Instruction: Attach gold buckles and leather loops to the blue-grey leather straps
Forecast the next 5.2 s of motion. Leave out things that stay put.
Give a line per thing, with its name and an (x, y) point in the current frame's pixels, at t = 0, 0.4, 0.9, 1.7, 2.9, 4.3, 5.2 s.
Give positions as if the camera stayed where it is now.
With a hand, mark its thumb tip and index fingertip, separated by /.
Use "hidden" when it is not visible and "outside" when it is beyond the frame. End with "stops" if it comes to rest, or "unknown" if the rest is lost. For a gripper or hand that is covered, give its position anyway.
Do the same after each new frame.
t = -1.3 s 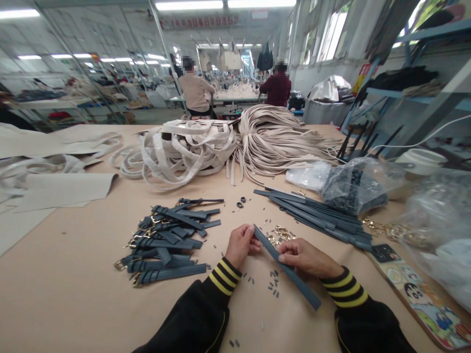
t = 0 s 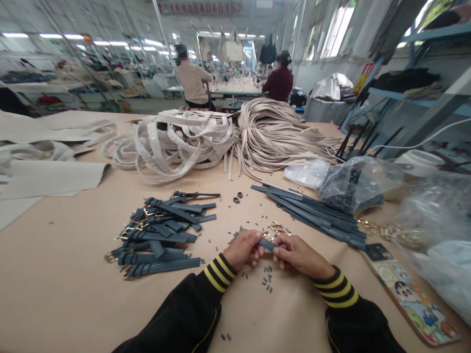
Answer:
blue-grey leather strap: (283, 252) (282, 255) (282, 259) hidden (285, 254) (296, 245) (295, 242)
small blue-grey leather loop: (236, 200) (236, 200) (236, 200) (253, 217) (269, 241) hidden hidden
left hand: (265, 233)/(263, 244) (268, 236)/(264, 240) (263, 237)/(266, 247) (250, 220)/(251, 220) (269, 235)/(267, 241) (272, 236)/(282, 232) (272, 229)/(268, 235)

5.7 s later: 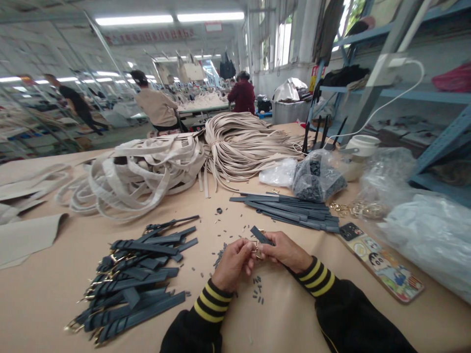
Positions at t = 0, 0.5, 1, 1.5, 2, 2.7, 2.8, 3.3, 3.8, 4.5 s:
blue-grey leather strap: (274, 249) (277, 263) (271, 260) (254, 254) (252, 247) (251, 246) (252, 247) (248, 248) (251, 247) (265, 258)
gold buckle: (257, 252) (253, 251) (244, 247) (257, 256) (256, 253) (257, 251) (259, 252) (257, 251) (259, 247) (254, 253)
left hand: (255, 243)/(254, 251) (250, 243)/(251, 254) (245, 237)/(243, 250) (257, 244)/(258, 257) (251, 241)/(251, 248) (256, 245)/(255, 250) (259, 248)/(255, 252) (256, 247)/(252, 248) (255, 245)/(257, 247) (258, 255)/(252, 257)
right hand: (257, 246)/(258, 251) (258, 251)/(258, 256) (260, 254)/(258, 257) (256, 253)/(258, 250) (258, 251)/(258, 253) (259, 250)/(262, 251) (260, 251)/(262, 251) (259, 252)/(261, 245) (258, 246)/(264, 244) (262, 260)/(264, 261)

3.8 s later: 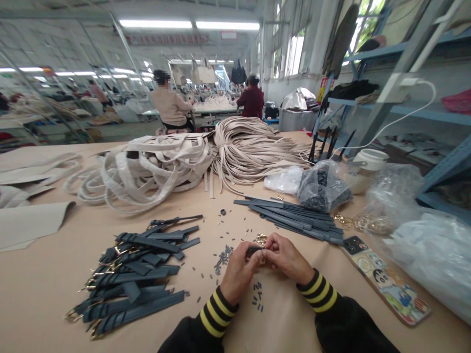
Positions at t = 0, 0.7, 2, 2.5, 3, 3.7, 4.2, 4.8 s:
blue-grey leather strap: (255, 252) (268, 264) hidden (272, 267) (271, 257) (274, 256) (274, 258) (281, 259)
small blue-grey leather loop: (223, 212) (223, 212) hidden hidden (275, 260) (274, 256) (273, 257) (268, 260)
left hand: (259, 250)/(260, 252) (262, 260)/(255, 262) unknown
right hand: (262, 251)/(268, 250) (265, 266)/(266, 267) (226, 220)/(223, 223) (270, 237)/(271, 249) (275, 259)/(274, 262) (271, 255)/(268, 255) (270, 253)/(268, 255) (267, 261)/(264, 259)

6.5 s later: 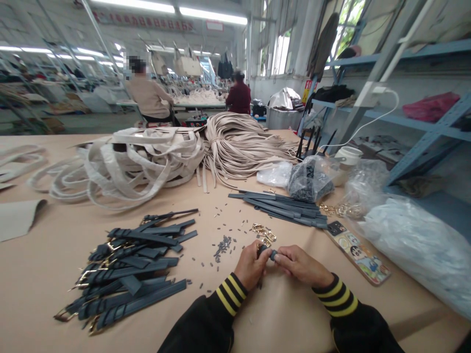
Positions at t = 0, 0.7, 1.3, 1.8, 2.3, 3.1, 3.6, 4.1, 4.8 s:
blue-grey leather strap: (278, 258) (278, 256) (241, 228) (183, 228) stops
small blue-grey leather loop: hidden hidden hidden hidden (253, 234) (258, 236) (258, 237) (257, 238) (255, 245)
left hand: (271, 249)/(267, 256) (270, 250)/(270, 264) (208, 231)/(212, 235) (190, 226)/(188, 220) (253, 235)/(254, 234) (259, 237)/(258, 237) (260, 238)/(259, 238) (262, 240)/(259, 239) (257, 246)/(256, 245)
right hand: (273, 257)/(283, 271) (271, 257)/(277, 272) (252, 228)/(252, 230) unknown

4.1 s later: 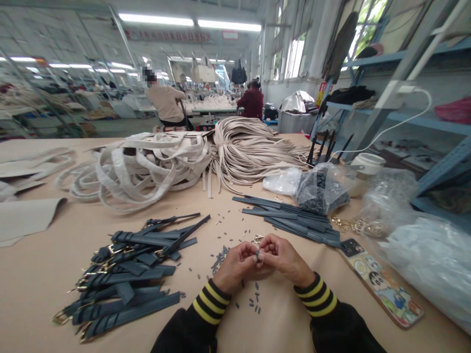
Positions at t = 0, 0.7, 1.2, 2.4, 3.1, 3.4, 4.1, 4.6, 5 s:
blue-grey leather strap: hidden hidden (280, 225) (275, 263) (277, 265) (277, 264) (290, 256) (305, 256) (314, 258)
small blue-grey leather loop: (258, 254) (256, 261) (251, 252) (248, 248) (253, 245) (251, 246) hidden hidden hidden
left hand: (263, 256)/(260, 254) (258, 262)/(257, 260) (254, 253)/(254, 248) (251, 245)/(246, 245) (259, 250)/(254, 251) (260, 251)/(260, 259) (263, 264)/(267, 264) (254, 252)/(251, 262) (271, 205)/(270, 206)
right hand: (258, 257)/(261, 251) (262, 227)/(259, 226) (262, 217)/(261, 221) (260, 252)/(264, 265) (263, 247)/(259, 250) (260, 251)/(260, 257) (274, 244)/(272, 247) (283, 234)/(285, 236) (293, 228)/(293, 236)

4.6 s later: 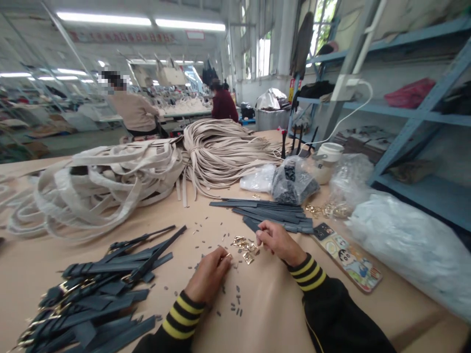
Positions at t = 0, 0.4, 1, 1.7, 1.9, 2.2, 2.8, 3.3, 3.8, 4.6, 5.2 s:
blue-grey leather strap: (280, 250) (286, 251) (284, 250) (276, 255) (269, 257) (266, 260) (265, 262) (261, 262) (266, 264) stops
gold buckle: hidden hidden (230, 236) (240, 242) (241, 253) (241, 253) (240, 254) (240, 257) stops
left hand: (233, 256)/(230, 266) (247, 205)/(247, 206) (231, 233)/(234, 233) (241, 241)/(243, 245) (241, 248)/(246, 251) (239, 249)/(243, 251) (241, 253)/(245, 256) (241, 255)/(241, 251) (243, 257)/(241, 256) (244, 260)/(243, 260) (242, 260)/(246, 254)
right hand: (258, 232)/(260, 234) (264, 226)/(266, 233) (266, 225)/(267, 233) (254, 239)/(256, 241) (246, 247)/(247, 247) (243, 251)/(246, 253) (242, 255)/(245, 260) (241, 262)/(244, 267) (243, 258)/(244, 262) (243, 264)/(245, 266) (244, 256)/(245, 260)

